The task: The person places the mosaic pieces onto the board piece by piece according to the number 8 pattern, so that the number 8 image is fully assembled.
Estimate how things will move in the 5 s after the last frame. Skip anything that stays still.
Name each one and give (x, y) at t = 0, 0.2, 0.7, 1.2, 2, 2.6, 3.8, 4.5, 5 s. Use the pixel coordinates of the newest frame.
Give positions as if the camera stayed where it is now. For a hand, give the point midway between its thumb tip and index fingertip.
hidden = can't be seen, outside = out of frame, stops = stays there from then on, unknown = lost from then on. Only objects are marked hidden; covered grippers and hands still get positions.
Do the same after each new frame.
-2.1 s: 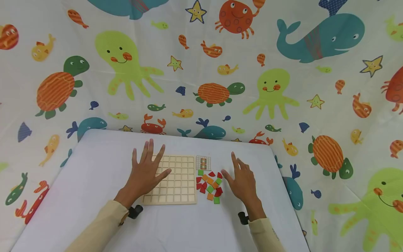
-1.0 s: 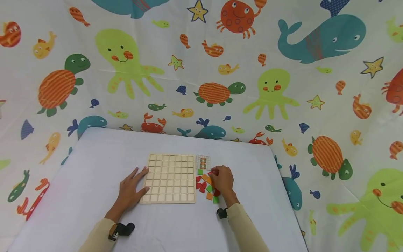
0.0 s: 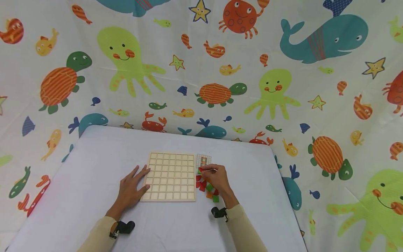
red quarter-circle tile: (201, 169) (199, 168) (190, 168) (176, 164) (165, 162) stops
right hand: (198, 171) (196, 170) (187, 167) (173, 162) (162, 161) (163, 160) (201, 173) stops

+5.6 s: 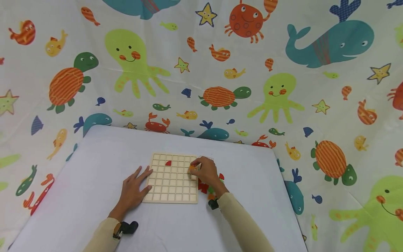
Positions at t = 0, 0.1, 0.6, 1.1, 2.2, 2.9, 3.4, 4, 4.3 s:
orange square tile: (192, 168) (188, 167) (177, 164) stops
red quarter-circle tile: (222, 176) (222, 176) (222, 176) (222, 176) hidden (221, 176) (220, 175) (203, 165) (191, 164)
right hand: (186, 169) (183, 168) (172, 165) (169, 164) (198, 163) (218, 175) (216, 174) (199, 164) (187, 163)

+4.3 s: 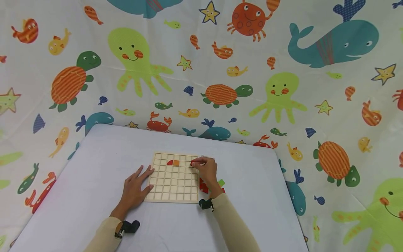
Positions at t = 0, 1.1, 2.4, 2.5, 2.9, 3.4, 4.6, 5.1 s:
red quarter-circle tile: (193, 164) (182, 163) stops
green square tile: (204, 172) (204, 172) (204, 173) (204, 173) (204, 173) (204, 173) (181, 169) (170, 170)
right hand: (189, 163) (177, 162) (202, 173) (202, 173) (201, 174) (201, 174) (178, 168) (167, 169)

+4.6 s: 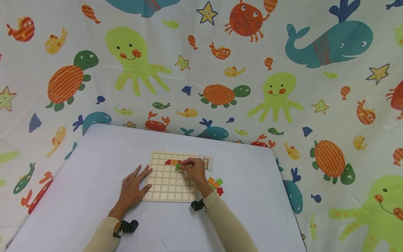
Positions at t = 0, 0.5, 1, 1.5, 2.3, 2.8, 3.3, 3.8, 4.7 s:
green square tile: (179, 167) (167, 168) stops
green square tile: (219, 182) (219, 182) (219, 182) (219, 182) (219, 182) (219, 181) (219, 180) (218, 178) (210, 174)
right hand: (176, 166) (164, 167) (165, 168) (173, 170) (210, 176) (216, 180) (216, 180) (214, 178) (206, 175)

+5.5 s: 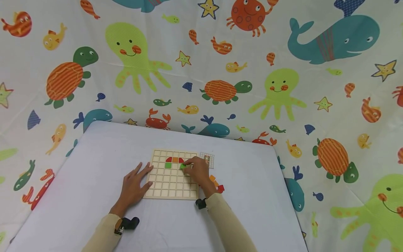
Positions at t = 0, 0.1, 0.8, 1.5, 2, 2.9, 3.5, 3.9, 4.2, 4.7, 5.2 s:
red quarter-circle tile: (201, 176) (201, 176) (201, 176) (201, 176) (200, 174) (195, 168) (173, 167) (167, 168) stops
right hand: (180, 167) (178, 166) (177, 163) (198, 167) (196, 175) (192, 168) (170, 168) (164, 168) stops

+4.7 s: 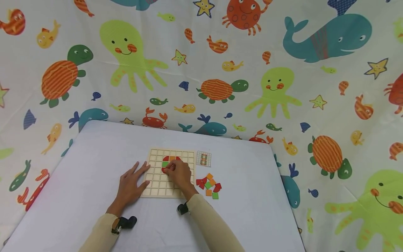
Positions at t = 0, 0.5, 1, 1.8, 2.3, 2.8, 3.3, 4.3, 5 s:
orange square tile: (209, 176) (209, 176) (209, 176) (209, 176) (209, 176) (208, 176) (207, 176) (174, 170) (171, 170)
right hand: (161, 170) (161, 170) (170, 167) (205, 172) (208, 179) (207, 179) (203, 175) (171, 169) (168, 170)

